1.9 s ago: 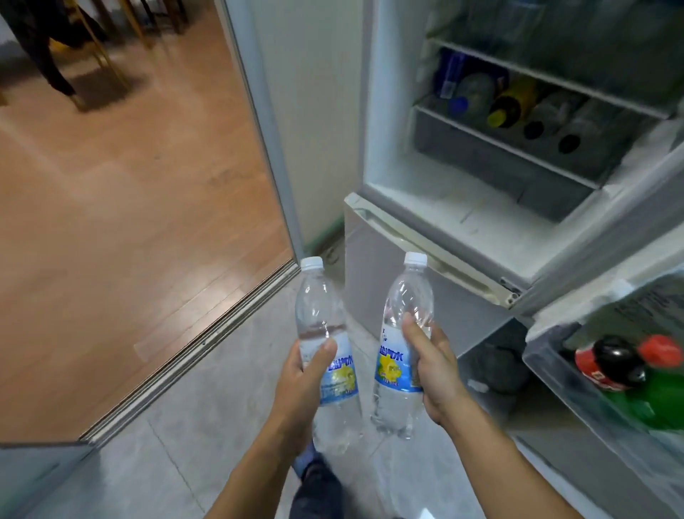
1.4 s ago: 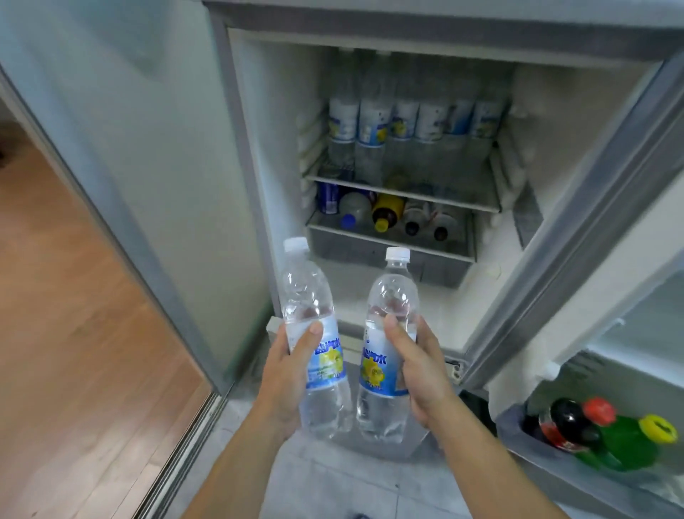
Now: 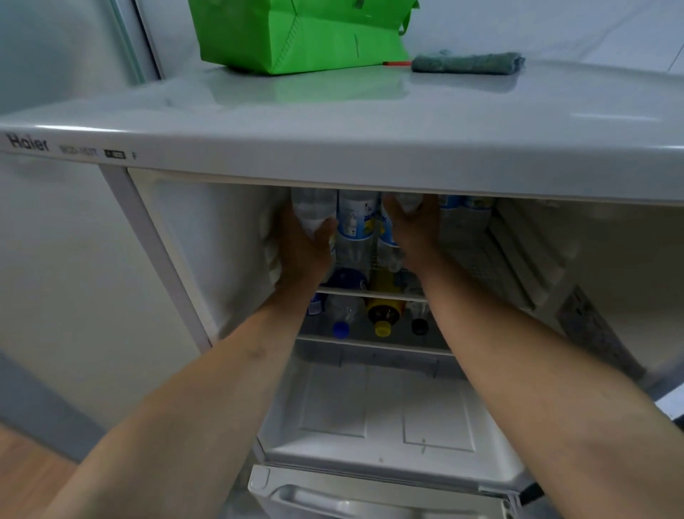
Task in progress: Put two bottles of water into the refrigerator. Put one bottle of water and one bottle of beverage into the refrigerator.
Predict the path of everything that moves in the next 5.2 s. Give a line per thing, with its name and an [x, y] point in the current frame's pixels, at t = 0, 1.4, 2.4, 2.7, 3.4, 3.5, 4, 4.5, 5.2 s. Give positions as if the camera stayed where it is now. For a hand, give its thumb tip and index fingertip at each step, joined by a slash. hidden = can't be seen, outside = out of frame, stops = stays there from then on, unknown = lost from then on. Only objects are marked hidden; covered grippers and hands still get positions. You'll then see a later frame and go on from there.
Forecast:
clear water bottle with white cap and light blue lemon label: [313, 209] [311, 229] hidden hidden hidden hidden hidden hidden hidden
left hand: [331, 218]/[301, 198] [343, 307]/[339, 294] outside outside outside outside outside outside outside
right hand: [386, 195]/[411, 185] [399, 281]/[398, 272] outside unknown

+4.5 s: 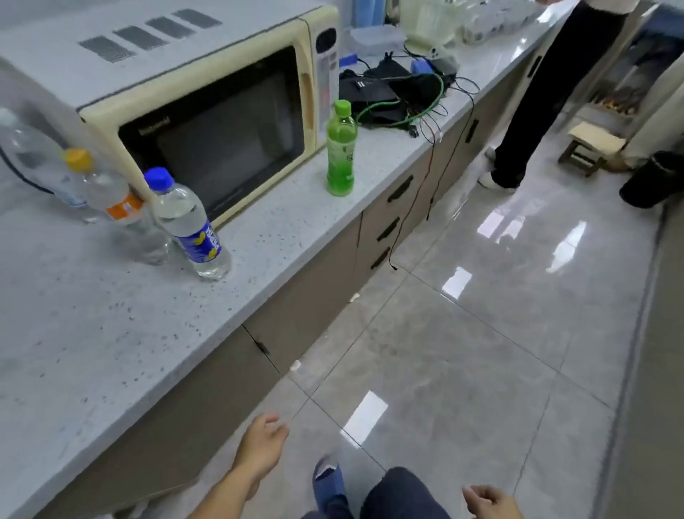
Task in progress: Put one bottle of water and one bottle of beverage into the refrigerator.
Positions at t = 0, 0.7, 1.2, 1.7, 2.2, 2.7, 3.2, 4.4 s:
green tea bottle with green cap: [341, 150] [341, 150] [338, 157] [252, 200] [243, 200] [247, 199] [242, 200] [251, 453]
clear water bottle with white cap and pale blue label: [45, 166] [45, 166] [45, 166] [45, 166] [45, 166] [47, 160] [29, 209] outside
left hand: [281, 430]/[278, 423] [268, 305]/[260, 299] [261, 290]/[253, 284] [144, 270]/[131, 267] [90, 202]/[51, 209] [71, 162]/[36, 157] [51, 207]/[13, 213] outside
right hand: [460, 496]/[469, 510] [345, 193]/[364, 177] [320, 151]/[339, 135] [236, 205]/[244, 177] [210, 200]/[228, 173] [210, 203]/[226, 173] [213, 206]/[224, 175] [248, 486]/[226, 461]

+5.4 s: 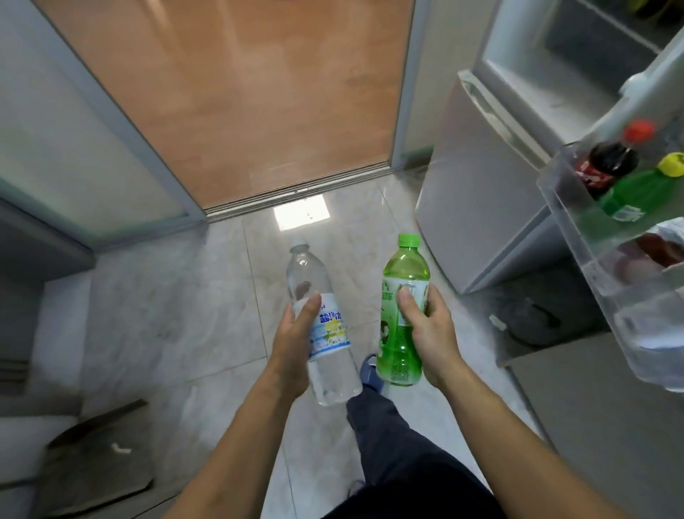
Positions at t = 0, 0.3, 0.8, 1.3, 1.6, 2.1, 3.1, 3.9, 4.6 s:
green tea bottle with green cap: [403, 312] [378, 180] [379, 87] [450, 37] [534, 5] outside outside outside outside
clear water bottle with white cap and pale blue label: [322, 324] [306, 215] [325, 97] [414, 4] outside outside outside outside outside
left hand: [327, 297]/[322, 299] [306, 203]/[304, 217] [333, 102]/[334, 122] [427, 19]/[429, 43] [501, 5]/[502, 25] outside outside outside outside
right hand: [398, 291]/[398, 290] [375, 186]/[376, 189] [386, 105]/[391, 109] [458, 58]/[467, 67] [535, 36]/[553, 40] outside outside outside outside

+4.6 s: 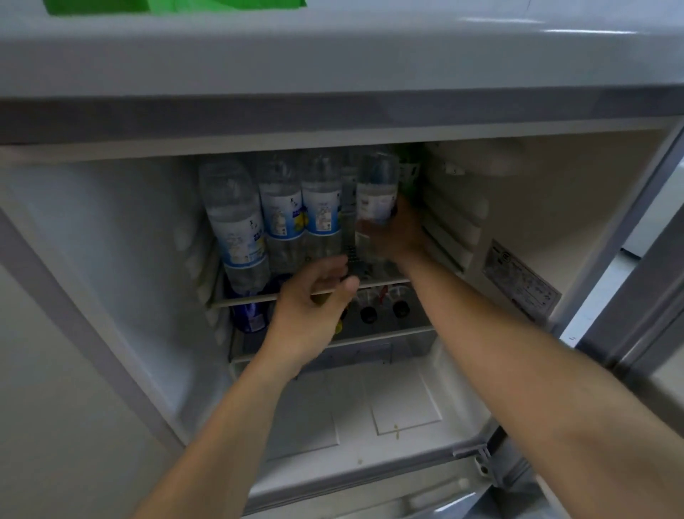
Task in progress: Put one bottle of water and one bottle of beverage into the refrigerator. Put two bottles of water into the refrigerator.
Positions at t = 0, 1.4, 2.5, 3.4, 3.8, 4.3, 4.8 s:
left hand: [355, 275]/[351, 258] [350, 445]/[357, 441] outside outside outside outside outside
right hand: [355, 223]/[376, 201] [405, 307]/[412, 294] outside unknown

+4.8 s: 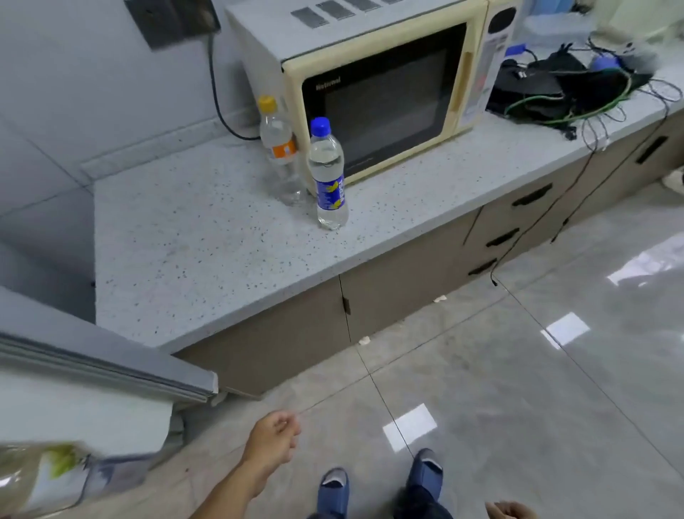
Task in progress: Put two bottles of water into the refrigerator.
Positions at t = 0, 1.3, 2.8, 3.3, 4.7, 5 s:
clear Fanta bottle with orange label and yellow cap: [281, 150] [284, 155] outside outside outside outside
clear bottle with blue cap and dark blue label: [327, 177] [329, 175] [299, 409] outside outside outside
left hand: [295, 423]/[299, 432] [303, 158]/[270, 146] outside/[252, 494] outside outside outside
right hand: outside/[496, 516] [307, 189]/[325, 159] [283, 437]/[269, 404] outside outside outside

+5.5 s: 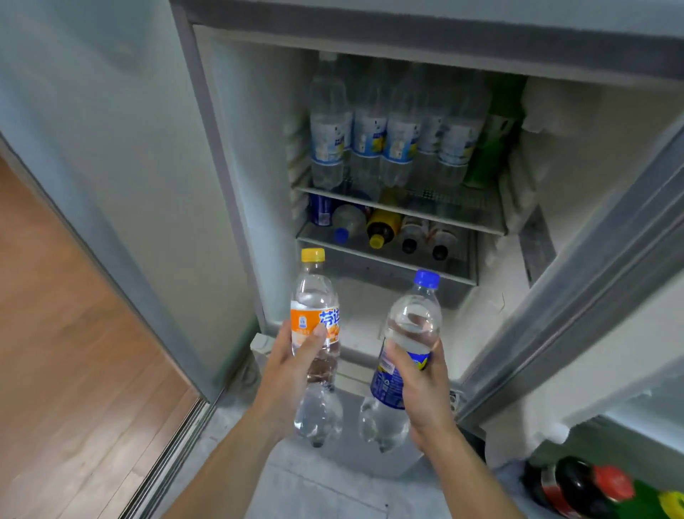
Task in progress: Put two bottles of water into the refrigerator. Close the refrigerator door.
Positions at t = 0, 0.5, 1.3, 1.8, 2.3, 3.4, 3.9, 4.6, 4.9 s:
clear Fanta bottle with orange label and yellow cap: [316, 346] [393, 158] [431, 145] [432, 144] [435, 132] stops
clear bottle with blue cap and dark blue label: [402, 361] [468, 176] [468, 154] [470, 157] [470, 147] stops
upper refrigerator door with clear shelves: [620, 396] [620, 396] [620, 396] [620, 396] [620, 396] [620, 396] outside outside [498, 501]
left hand: [326, 328]/[322, 315] [409, 165]/[390, 143] [431, 176]/[423, 160] [429, 175]/[419, 173] [395, 244]/[394, 228] outside outside outside outside
right hand: [382, 344]/[400, 326] [449, 164]/[493, 155] [447, 155]/[486, 138] [448, 171]/[482, 160] [414, 253]/[421, 246] outside outside unknown

